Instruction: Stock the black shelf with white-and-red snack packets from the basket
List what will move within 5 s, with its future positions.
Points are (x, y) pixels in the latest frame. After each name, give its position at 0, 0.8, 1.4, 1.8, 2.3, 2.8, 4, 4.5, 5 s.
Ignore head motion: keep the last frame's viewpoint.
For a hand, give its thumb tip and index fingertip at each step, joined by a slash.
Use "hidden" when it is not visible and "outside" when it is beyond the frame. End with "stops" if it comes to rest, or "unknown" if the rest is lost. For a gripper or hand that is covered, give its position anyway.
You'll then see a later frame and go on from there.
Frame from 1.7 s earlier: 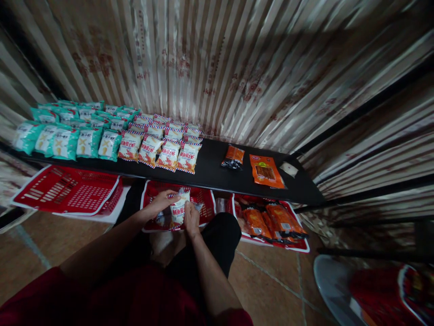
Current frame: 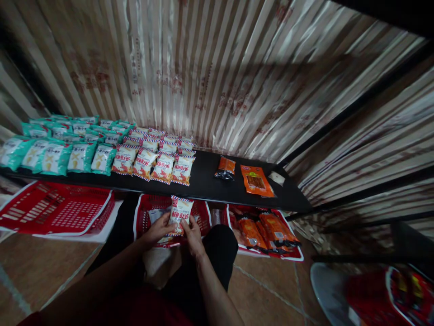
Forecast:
white-and-red snack packet: (180, 216) (200, 196) (207, 173) (206, 164) (204, 156) (202, 151) stops
left hand: (179, 225)/(178, 214) (196, 204)/(195, 195) (203, 180)/(201, 173) (207, 173)/(203, 167) (206, 164)/(203, 162) (205, 158)/(205, 155) (204, 152)/(204, 152) (204, 161)/(204, 157) (205, 174)/(204, 173)
right hand: (183, 220)/(182, 214) (203, 202)/(204, 194) (210, 176)/(211, 173) (209, 167)/(210, 165) (208, 160)/(208, 159) (206, 154)/(208, 152) (201, 155)/(200, 151) unknown

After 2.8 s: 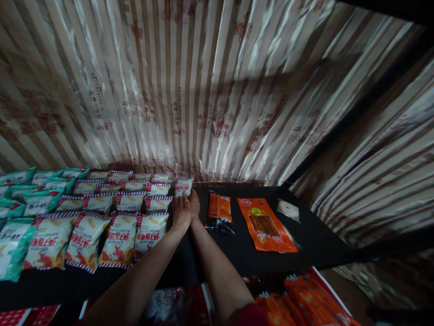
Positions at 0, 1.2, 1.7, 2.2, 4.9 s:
left hand: (185, 202)/(186, 196) (181, 196)/(182, 194) (184, 209)/(183, 201) (184, 237)/(185, 231) outside
right hand: (186, 195)/(189, 191) (180, 196)/(179, 190) unknown

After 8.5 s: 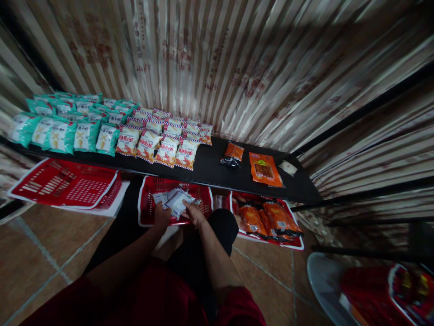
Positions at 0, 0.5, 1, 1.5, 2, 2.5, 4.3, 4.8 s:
white-and-red snack packet: (179, 202) (182, 202) (181, 202) (179, 200) (178, 200) (179, 203) (189, 201) (193, 202)
left hand: (168, 208)/(164, 201) (172, 210)/(178, 201) (179, 213)/(183, 202) (177, 208)/(180, 199) (176, 205)/(178, 197) (182, 205)/(184, 200) (190, 205)/(187, 200) (190, 210)/(188, 202)
right hand: (183, 201)/(183, 202) (185, 199)/(185, 201) (186, 198)/(185, 201) (188, 196)/(184, 200) (189, 198)/(189, 194) (188, 200)/(183, 198) (204, 195)/(191, 201) unknown

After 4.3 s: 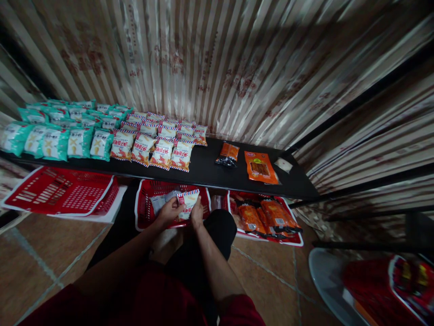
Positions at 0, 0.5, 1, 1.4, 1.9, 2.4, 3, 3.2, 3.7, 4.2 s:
white-and-red snack packet: (186, 203) (191, 203) (189, 196) (192, 194) (197, 191) (202, 181) (205, 169) (207, 166) (207, 155) (207, 147)
left hand: (187, 206)/(184, 201) (187, 211)/(185, 203) (185, 199)/(185, 194) (190, 196)/(190, 192) (195, 198)/(195, 189) (198, 189)/(198, 180) (200, 177)/(199, 171) (200, 175)/(199, 167) (202, 167)/(198, 162) (204, 158)/(200, 155)

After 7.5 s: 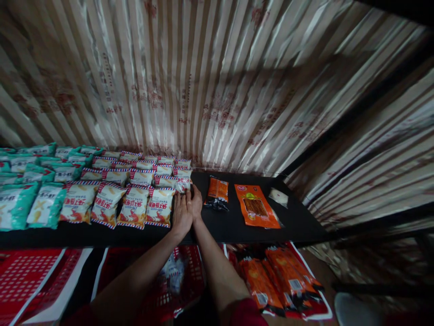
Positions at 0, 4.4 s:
left hand: (188, 202)/(186, 194) (131, 289)/(134, 283)
right hand: (189, 191)/(192, 186) (143, 269)/(141, 277)

